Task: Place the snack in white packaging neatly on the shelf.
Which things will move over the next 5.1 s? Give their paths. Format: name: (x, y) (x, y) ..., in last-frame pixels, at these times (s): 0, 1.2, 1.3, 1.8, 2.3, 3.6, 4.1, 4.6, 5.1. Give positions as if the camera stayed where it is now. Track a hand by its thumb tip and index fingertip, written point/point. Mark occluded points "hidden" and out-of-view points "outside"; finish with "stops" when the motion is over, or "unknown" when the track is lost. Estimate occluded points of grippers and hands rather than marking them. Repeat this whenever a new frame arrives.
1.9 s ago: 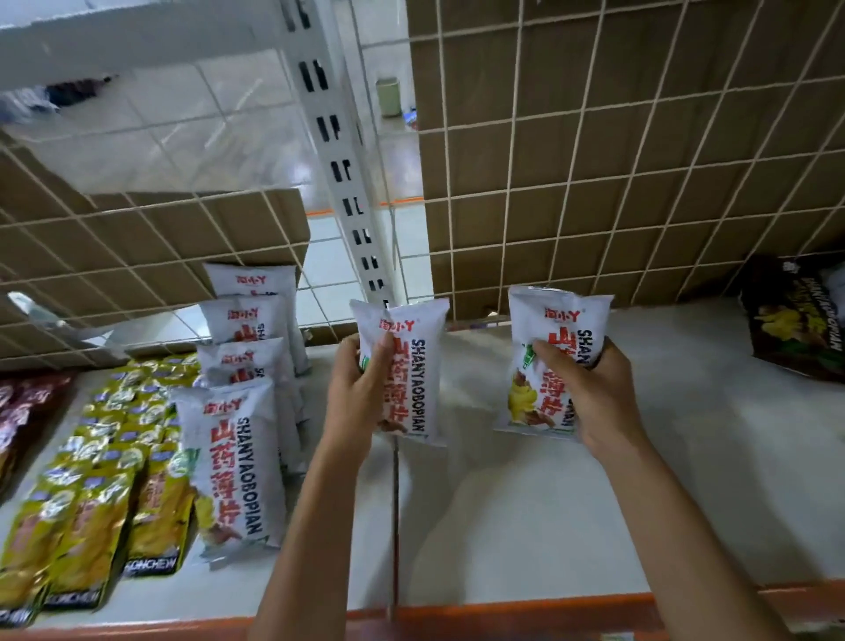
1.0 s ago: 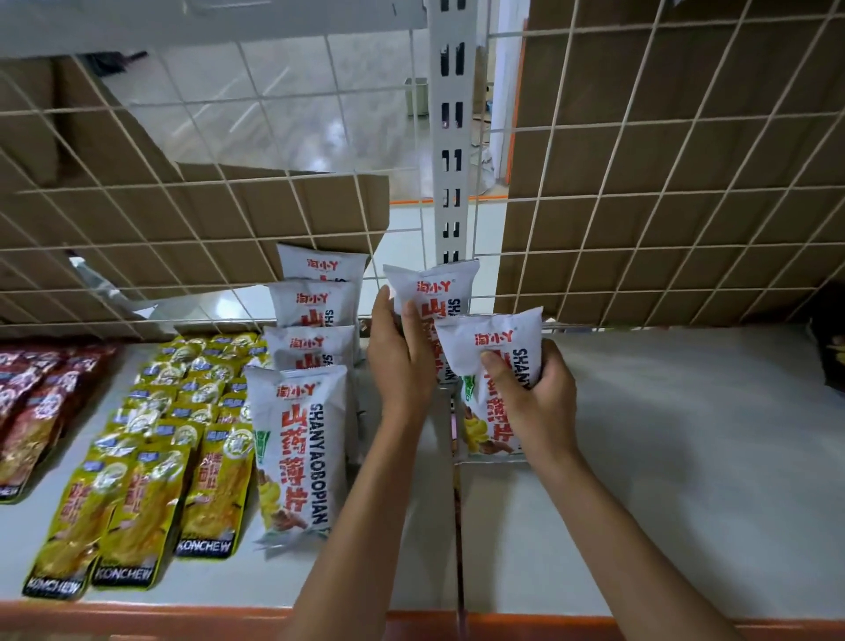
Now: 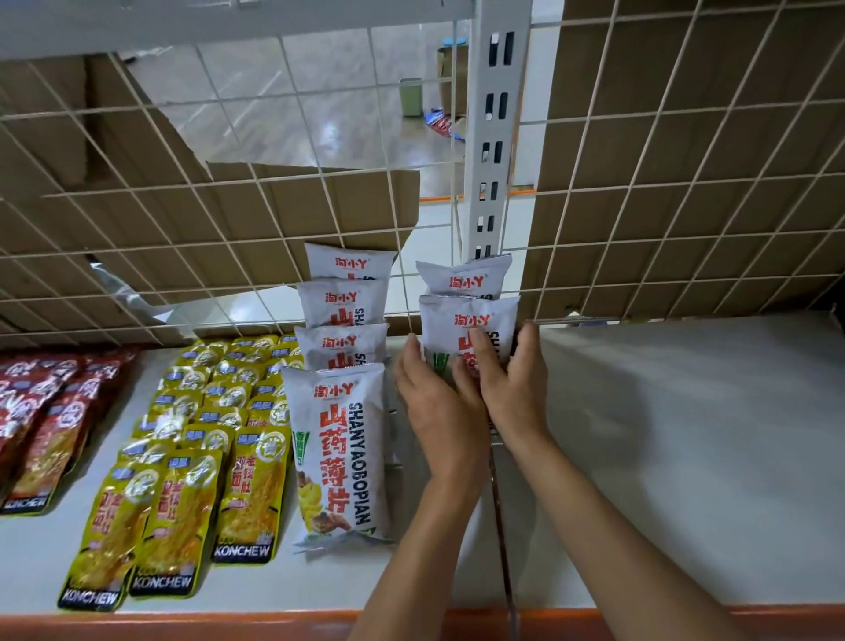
white snack bag: (469, 357) (471, 330) stops
white snack bag: hidden outside outside outside outside (598, 397) (475, 416) (480, 445) (475, 414)
white snack bag: hidden outside outside outside outside (727, 423) (625, 445) (657, 418) (480, 456)
left hand: (453, 358)/(418, 338) outside outside outside outside (575, 352)/(563, 380) (448, 372)/(420, 363) (629, 511)/(582, 446) (467, 433)/(457, 435)
right hand: (469, 329)/(493, 341) outside outside outside outside (792, 353)/(749, 358) (690, 391)/(661, 401) (655, 408)/(667, 392) (616, 441)/(619, 410)

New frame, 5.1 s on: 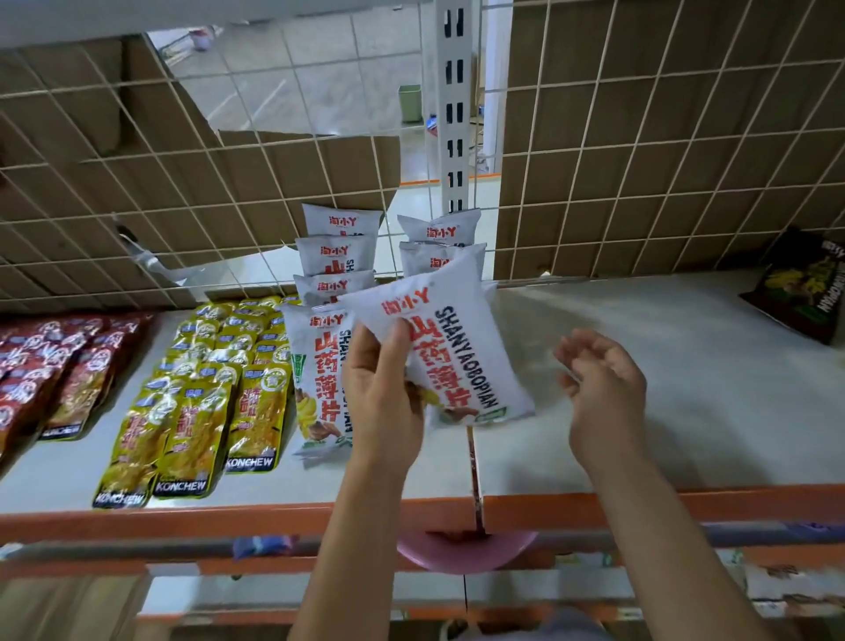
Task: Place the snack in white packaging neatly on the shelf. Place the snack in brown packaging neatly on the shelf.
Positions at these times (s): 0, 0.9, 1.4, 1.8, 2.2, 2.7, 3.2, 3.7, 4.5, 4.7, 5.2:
white snack bag: (444, 329) (442, 306) stops
white snack bag: (442, 346) (451, 403) (444, 395) stops
brown snack bag: (801, 283) (801, 283) (801, 283) (801, 283) (801, 283) (784, 294) (825, 298) (753, 315) (570, 272) (560, 274) (555, 293)
brown snack bag: outside outside outside outside outside outside outside outside (643, 250) (602, 243) (542, 220)
left hand: (429, 319)/(422, 324) (429, 347)/(403, 332) (511, 324)/(509, 297) (676, 317)/(677, 283) outside/(795, 259) (841, 282)/(782, 270) outside/(832, 256) (831, 224)/(789, 260) (575, 249)/(549, 253) (559, 243)/(526, 239) (534, 242)/(537, 260)
right hand: (569, 361)/(570, 331) (481, 283)/(478, 280) (577, 321)/(571, 317) (789, 348)/(794, 331) outside outside outside outside (649, 238)/(648, 240) (611, 228)/(601, 241) (554, 239)/(547, 241)

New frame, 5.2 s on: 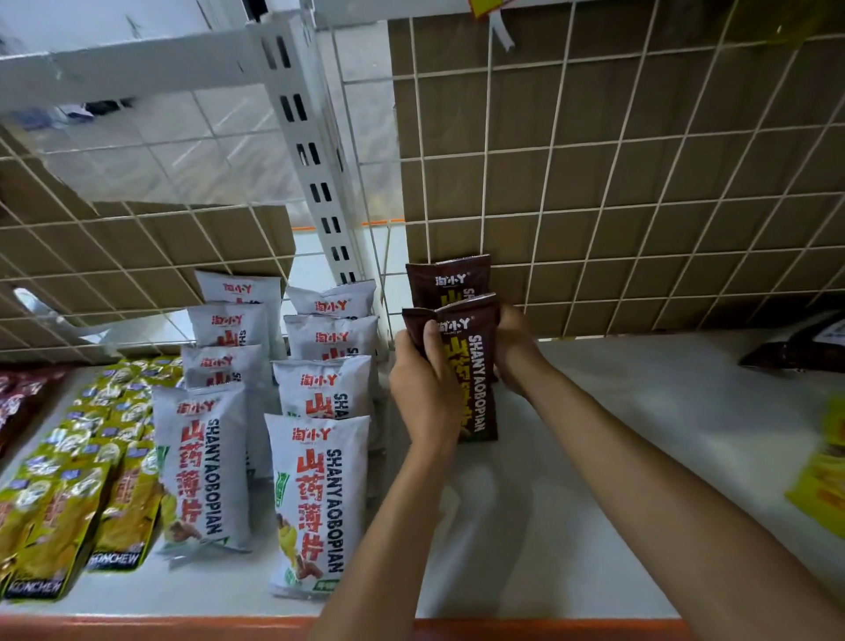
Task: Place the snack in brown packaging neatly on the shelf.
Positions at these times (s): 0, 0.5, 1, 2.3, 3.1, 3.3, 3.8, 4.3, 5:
brown snack bag: (458, 370) (460, 361) (467, 360) (467, 333) stops
brown snack bag: (801, 344) (801, 344) (801, 344) (831, 337) (677, 337) (590, 363) (509, 405) (518, 402) (406, 417)
brown snack bag: outside outside outside outside (804, 350) (741, 376) (615, 389) (621, 371) (523, 356)
left hand: (424, 322)/(432, 338) (435, 309)/(418, 319) (494, 325)/(480, 302) (831, 356)/(800, 359) (703, 338)/(683, 323) (602, 361)/(586, 337) (536, 390)/(528, 379) (515, 383)/(530, 357) (413, 383)/(414, 380)
right hand: (459, 310)/(459, 308) (470, 352)/(482, 345) (538, 347)/(539, 338) outside (838, 381)/(840, 341) (838, 414)/(725, 368) (643, 416)/(626, 375) (785, 354)/(633, 330) (551, 283)/(551, 299)

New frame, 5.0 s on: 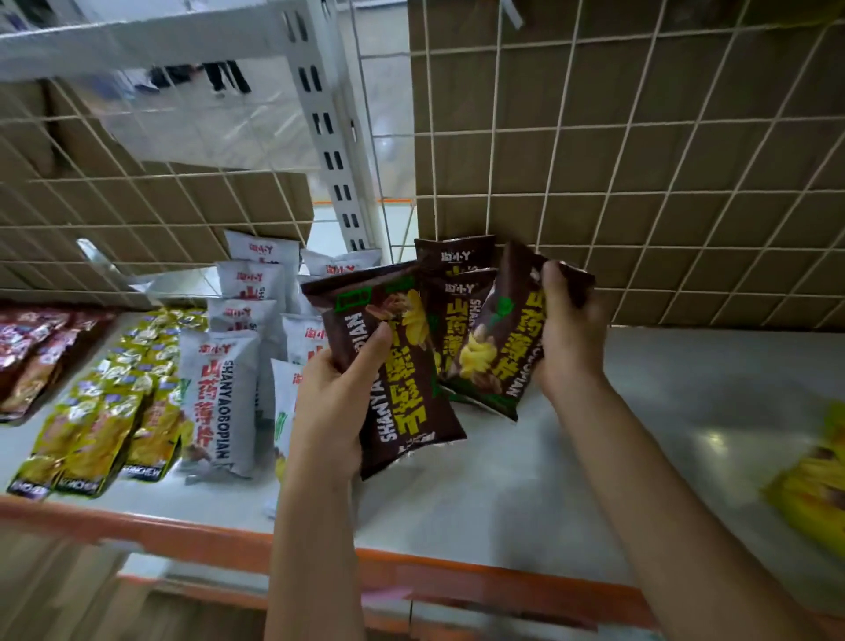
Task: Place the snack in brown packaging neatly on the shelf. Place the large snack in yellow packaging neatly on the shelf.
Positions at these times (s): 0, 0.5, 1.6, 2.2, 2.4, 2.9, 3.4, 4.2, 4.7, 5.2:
brown snack bag: (385, 366) (376, 364) (475, 398) (454, 445) (453, 439) (463, 434) stops
brown snack bag: (512, 330) (466, 372) (450, 335) stops
large yellow snack bag: (815, 486) (815, 486) (815, 486) (815, 486) (815, 486) (815, 486) (815, 486) outside (652, 324) (568, 288)
large yellow snack bag: outside outside outside outside outside outside outside outside (831, 440) (664, 359)
left hand: (394, 336)/(399, 337) (371, 322)/(381, 321) (426, 382)/(418, 369) (465, 402)/(430, 378) (458, 394)/(433, 375) (454, 374)/(419, 340) (756, 428)/(740, 381) outside (668, 313)/(654, 305) (573, 263)/(572, 268)
right hand: (544, 262)/(544, 278) (467, 297)/(483, 312) (496, 356)/(512, 348) (471, 390)/(471, 393) (468, 383)/(471, 390) (511, 380)/(511, 370) outside outside outside (681, 354)/(693, 335)

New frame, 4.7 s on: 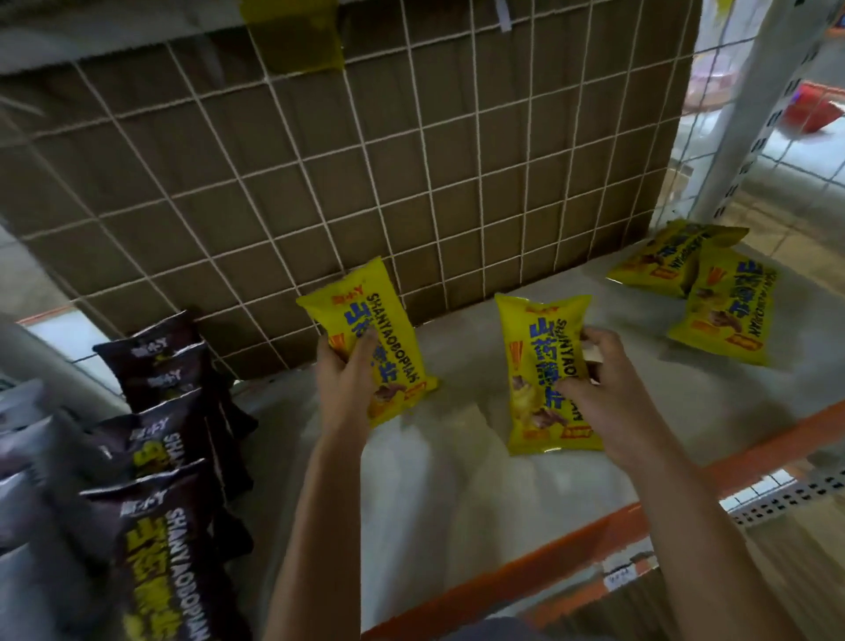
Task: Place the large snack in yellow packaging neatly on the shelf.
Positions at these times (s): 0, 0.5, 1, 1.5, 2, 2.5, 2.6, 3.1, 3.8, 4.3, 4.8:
large yellow snack bag: (370, 341) (288, 335) (281, 308) (275, 298) stops
large yellow snack bag: (548, 374) (396, 359) (323, 373) (288, 363) (298, 365) stops
large yellow snack bag: (669, 255) (669, 255) (669, 255) (669, 255) (669, 255) (669, 255) (669, 255) (677, 250) (589, 262) (373, 373) (315, 421)
large yellow snack bag: (729, 304) (729, 304) (729, 304) (729, 304) (729, 304) (729, 304) (729, 304) (720, 305) (682, 309) (492, 367) (386, 424)
left hand: (373, 329)/(362, 325) (279, 311)/(281, 316) (233, 316)/(278, 333) (262, 346)/(274, 354) (365, 356)/(357, 319) (626, 308)/(607, 272) (653, 305)/(631, 263) (683, 253)/(641, 241) (604, 258)/(596, 260) (351, 337)/(364, 336) (300, 385)/(293, 411)
right hand: (552, 385)/(565, 335) (387, 365)/(392, 344) (305, 344)/(331, 351) (275, 343)/(311, 356) (441, 355)/(450, 339) (712, 322)/(746, 321) (731, 303)/(780, 310) (710, 273)/(725, 304) (686, 263)/(676, 292) (484, 340)/(487, 360) (372, 397)/(392, 394)

